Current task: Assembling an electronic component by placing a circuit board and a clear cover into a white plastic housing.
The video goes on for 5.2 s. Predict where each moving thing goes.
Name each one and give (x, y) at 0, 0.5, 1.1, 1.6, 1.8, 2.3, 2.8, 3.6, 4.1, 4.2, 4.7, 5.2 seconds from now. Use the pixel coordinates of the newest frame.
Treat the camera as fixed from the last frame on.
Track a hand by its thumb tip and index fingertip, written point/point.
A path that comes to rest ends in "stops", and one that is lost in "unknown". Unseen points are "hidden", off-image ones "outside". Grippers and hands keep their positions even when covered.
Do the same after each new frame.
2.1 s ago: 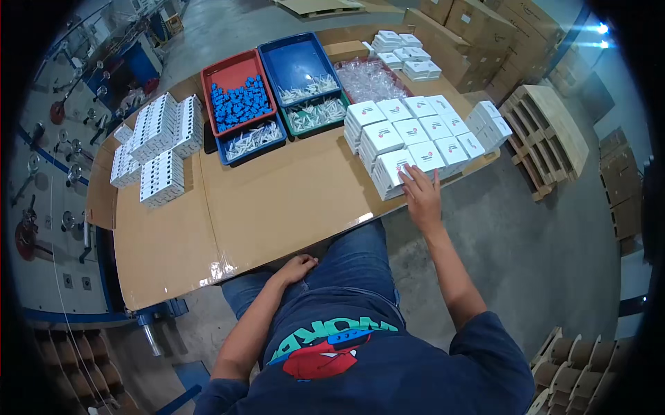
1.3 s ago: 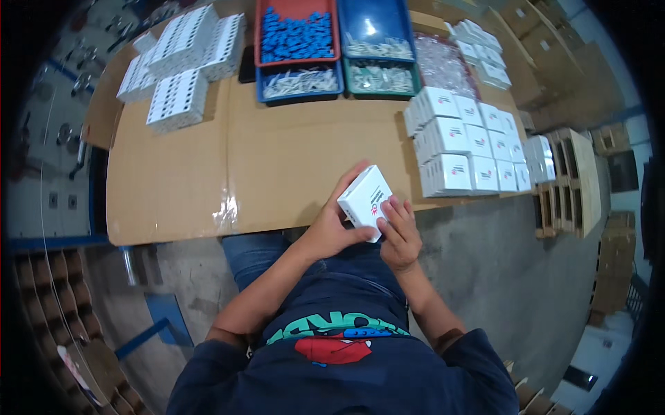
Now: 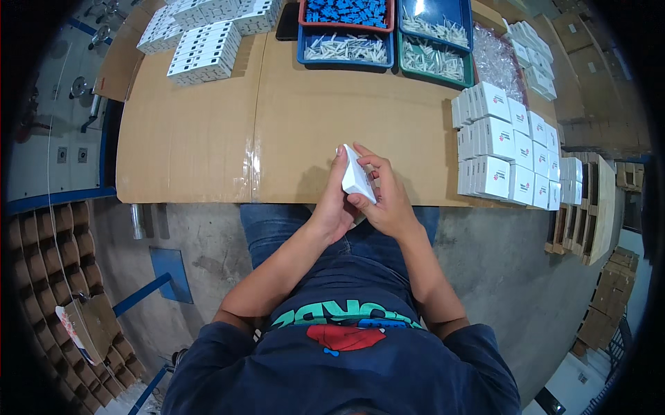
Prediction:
white square cover with logo: (361, 174) (368, 181) (378, 196) (390, 204) (371, 184) (368, 185) (368, 185) (370, 186) (369, 189) (368, 189) (365, 184) (374, 176)
white plastic housing base: (354, 176) (361, 183) (371, 196) (383, 205) (365, 185) (362, 185) (363, 186) (365, 187) (364, 190) (364, 190) (359, 185) (369, 178)
left hand: (342, 149)/(372, 157) (348, 158)/(376, 162) (351, 176)/(374, 166) (398, 223)/(387, 170) (357, 163)/(379, 165) (355, 167)/(372, 169) (362, 171)/(373, 166) (368, 176)/(372, 170) (370, 182)/(374, 174) (368, 182)/(374, 175) (370, 182)/(354, 159) (329, 164)/(358, 160)
right hand: (349, 196)/(357, 159) (353, 205)/(361, 157) (362, 232)/(374, 176) (373, 254)/(416, 199) (355, 221)/(368, 170) (358, 209)/(361, 164) (363, 211)/(360, 170) (374, 208)/(365, 174) (378, 210)/(363, 177) (378, 210)/(364, 178) (393, 181)/(386, 146) (368, 206)/(369, 157)

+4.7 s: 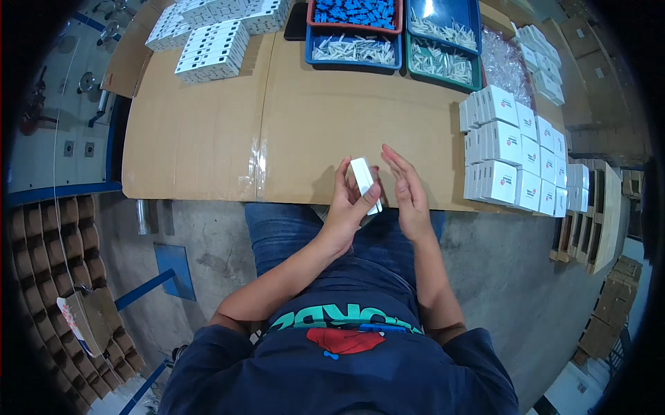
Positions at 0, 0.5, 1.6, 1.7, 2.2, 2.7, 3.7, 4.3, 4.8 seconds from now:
white square cover with logo: (370, 185) (379, 177) (375, 185) (374, 185) (373, 188) (355, 182) (366, 190) (373, 190) (376, 188)
white plastic housing base: (364, 186) (374, 178) (370, 186) (370, 186) (367, 190) (348, 188) (356, 195) (362, 193) (364, 193)
left hand: (375, 182)/(360, 160) (334, 164)/(363, 160) (365, 171)/(389, 181) (365, 171)/(388, 181) (361, 174)/(384, 183) (309, 154)/(366, 168) (339, 166)/(377, 174) (351, 169)/(377, 173) (354, 171)/(377, 172)
right hand: (397, 182)/(392, 147) (371, 207)/(374, 158) (372, 208)/(372, 171) (371, 208)/(371, 171) (377, 207)/(368, 172) (357, 231)/(371, 160) (355, 226)/(357, 163) (376, 216)/(361, 167) (389, 213)/(365, 167)

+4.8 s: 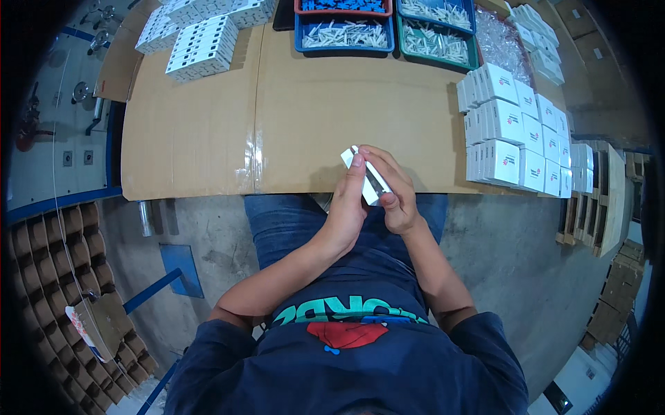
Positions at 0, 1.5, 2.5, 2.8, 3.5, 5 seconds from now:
white square cover with logo: (375, 173) (389, 170) (389, 178) (377, 162) (374, 176) (367, 171)
white plastic housing base: (363, 178) (378, 170) (377, 176) (366, 163) (360, 177) (356, 171)
left hand: (352, 156)/(376, 157) (358, 172)/(366, 137) (380, 166)/(388, 153) (381, 176)/(367, 144) (348, 152)/(381, 157) (331, 152)/(361, 145)
right hand: (388, 198)/(363, 152) (386, 202)/(382, 145) (397, 213)/(376, 151) (404, 196)/(375, 134) (363, 214)/(366, 145) (357, 200)/(363, 145)

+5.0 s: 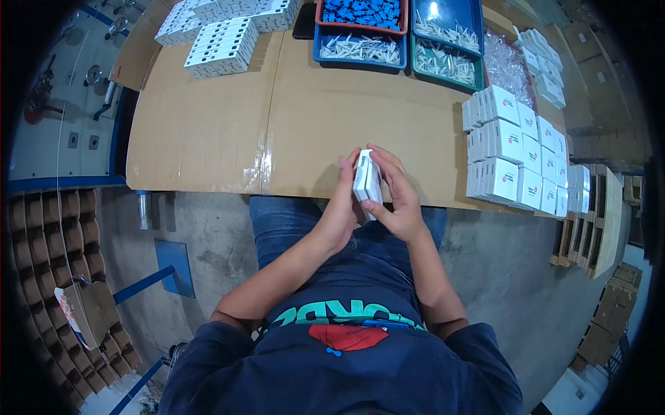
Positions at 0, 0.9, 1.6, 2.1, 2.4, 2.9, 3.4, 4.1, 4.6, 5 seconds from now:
white square cover with logo: (373, 179) (384, 191) (379, 181) (374, 189) (377, 184) (384, 182) (421, 157) (416, 138) (409, 142) (406, 149)
white plastic housing base: (363, 178) (371, 189) (368, 182) (359, 194) (362, 188) (367, 185) (410, 161) (406, 138) (399, 140) (396, 147)
left hand: (341, 158)/(368, 155) (368, 172)/(388, 179) (361, 167)/(380, 170) (344, 156)/(381, 170) (347, 160)/(384, 173) (358, 160)/(386, 170) (361, 223)/(362, 220) (343, 243)/(345, 240) (347, 264)/(344, 262) (353, 294)/(352, 291)
right hand: (363, 206)/(371, 154) (380, 217)/(374, 164) (380, 209)/(373, 155) (359, 230)/(367, 158) (361, 226)/(373, 152) (379, 217)/(380, 153) (422, 172)/(416, 145) (404, 146)/(416, 127) (397, 147)/(415, 132) (393, 154)/(414, 139)

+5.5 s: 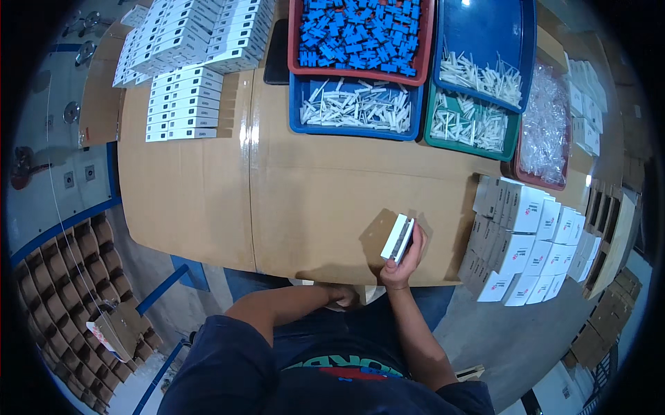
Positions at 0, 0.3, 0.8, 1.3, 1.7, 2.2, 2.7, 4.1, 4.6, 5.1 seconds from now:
white square cover with logo: (404, 241) (404, 240) (405, 227) (381, 270) (360, 294) (352, 283) (362, 297) (357, 300) (362, 299) (368, 296)
white plastic housing base: (394, 238) (394, 237) (394, 223) (368, 265) (347, 292) (343, 283) (350, 296) (347, 299) (354, 298) (359, 296)
left hand: (355, 309)/(351, 303) (347, 293)/(345, 289) (346, 276)/(346, 276) (334, 279)/(353, 267) (339, 273)/(373, 269) (325, 268)/(344, 231) (340, 273)/(372, 267) (359, 299)/(356, 268) (362, 298)/(362, 265) (368, 298)/(368, 271)
right hand: (388, 260)/(415, 220) (386, 259)/(415, 220) (388, 236)/(415, 209) (367, 289)/(393, 240) (343, 323)/(360, 274) (342, 317)/(353, 268) (338, 317)/(349, 282) (355, 319)/(358, 283) (363, 312)/(366, 279) (367, 300)/(371, 277)

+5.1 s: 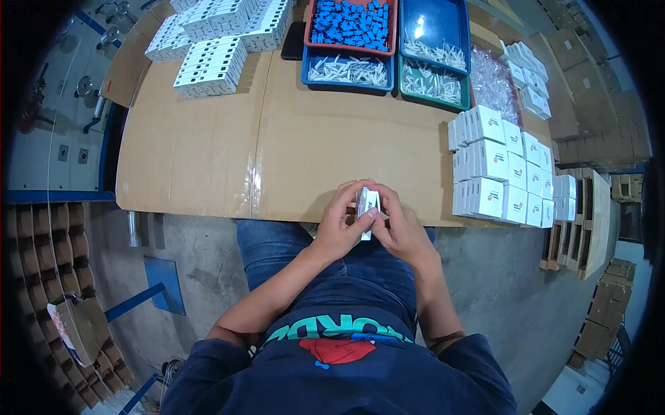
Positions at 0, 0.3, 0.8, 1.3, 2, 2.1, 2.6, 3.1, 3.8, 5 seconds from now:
white square cover with logo: (374, 211) (374, 212) (373, 211) (366, 196) (358, 192) (359, 194) (365, 197) (363, 198) (355, 194) (384, 187)
white plastic housing base: (365, 213) (366, 214) (366, 213) (354, 196) (347, 196) (347, 197) (349, 198) (346, 201) (342, 192) (339, 195)
left hand: (374, 213)/(371, 184) (374, 211)/(370, 187) (372, 208)/(367, 184) (345, 178)/(367, 181) (332, 171)/(361, 173) (322, 165)/(366, 177) (338, 171)/(372, 175) (337, 172)/(368, 179) (339, 178)/(348, 171) (320, 178)/(342, 162)
right hand: (374, 216)/(374, 185) (373, 214)/(374, 185) (375, 210)/(373, 181) (361, 226)/(372, 175) (352, 224)/(361, 176) (349, 227)/(360, 172) (352, 225)/(358, 169) (357, 224)/(358, 171) (344, 232)/(358, 166) (394, 184)/(388, 159)

